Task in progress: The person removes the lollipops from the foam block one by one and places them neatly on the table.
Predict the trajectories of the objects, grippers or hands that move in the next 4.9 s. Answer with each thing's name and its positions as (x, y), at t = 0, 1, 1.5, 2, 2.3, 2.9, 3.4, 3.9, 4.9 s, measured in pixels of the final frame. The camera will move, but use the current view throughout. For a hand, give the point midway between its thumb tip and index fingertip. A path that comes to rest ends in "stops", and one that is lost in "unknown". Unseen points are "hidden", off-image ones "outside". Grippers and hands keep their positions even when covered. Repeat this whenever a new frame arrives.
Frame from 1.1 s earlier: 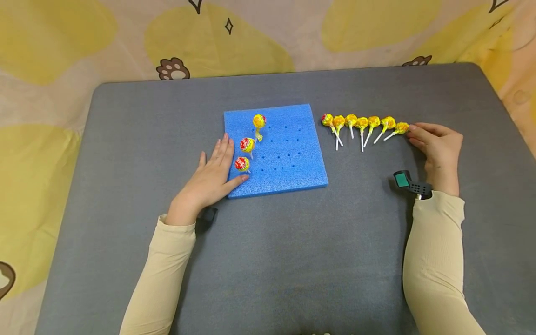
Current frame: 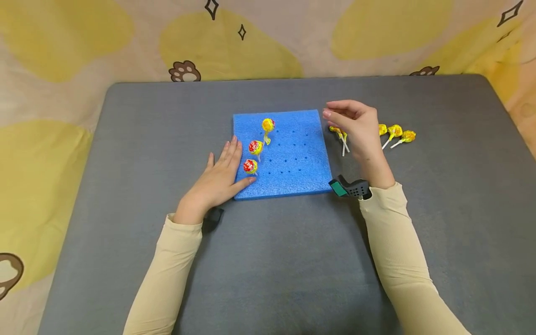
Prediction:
yellow and red wrapped lollipop: (268, 125) (268, 125) (268, 125) (270, 126) (272, 126) (292, 122) (328, 144) (358, 153) (349, 156)
right hand: (323, 108) (274, 122) (268, 126) (269, 128) (271, 127) (293, 125) (325, 145) (357, 153) (348, 156)

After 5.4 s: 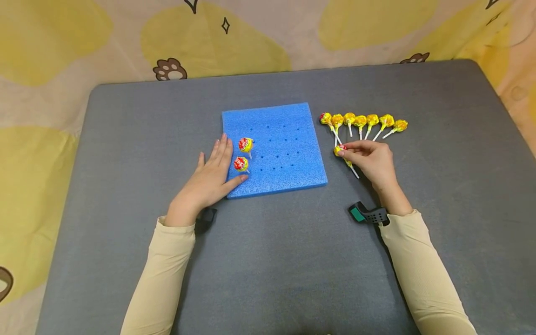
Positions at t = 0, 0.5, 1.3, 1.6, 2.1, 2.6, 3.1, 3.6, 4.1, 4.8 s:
yellow and red wrapped lollipop: (245, 144) (245, 144) (245, 144) (245, 144) (245, 144) (245, 144) (247, 144) (250, 142) (251, 141) (259, 135)
right hand: (340, 149) (343, 149) (336, 144) (309, 147) (266, 150) (249, 143) (244, 147) (247, 144) (249, 143) (257, 136)

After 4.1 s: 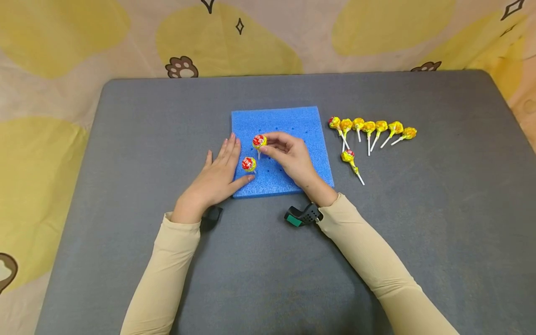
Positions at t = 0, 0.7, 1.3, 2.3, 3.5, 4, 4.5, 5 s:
yellow and red wrapped lollipop: (260, 141) (267, 135) (285, 140) (311, 155) (311, 154) (311, 153) (330, 145) (354, 141)
right hand: (258, 143) (265, 137) (282, 142) (310, 158) (310, 156) (310, 156) (328, 146) (354, 145)

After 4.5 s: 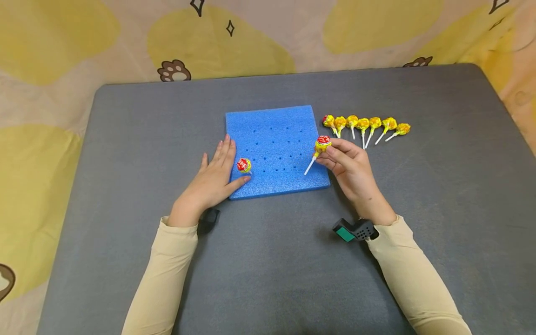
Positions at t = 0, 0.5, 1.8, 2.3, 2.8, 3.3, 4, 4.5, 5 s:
yellow and red wrapped lollipop: (323, 143) (348, 139) (358, 149) (357, 151) stops
right hand: (322, 145) (348, 142) (358, 149) (354, 149) (353, 152) (360, 150) (347, 144) (280, 159) (247, 163)

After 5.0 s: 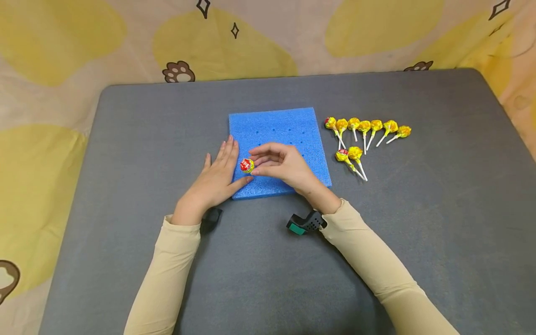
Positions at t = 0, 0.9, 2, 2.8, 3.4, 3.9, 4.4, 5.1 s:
yellow and red wrapped lollipop: (247, 165) (249, 164) (265, 148) (290, 166) (303, 162) (324, 150) (364, 132) (393, 127)
right hand: (250, 163) (246, 167) (263, 150) (289, 167) (301, 164) (323, 153) (363, 135) (393, 129)

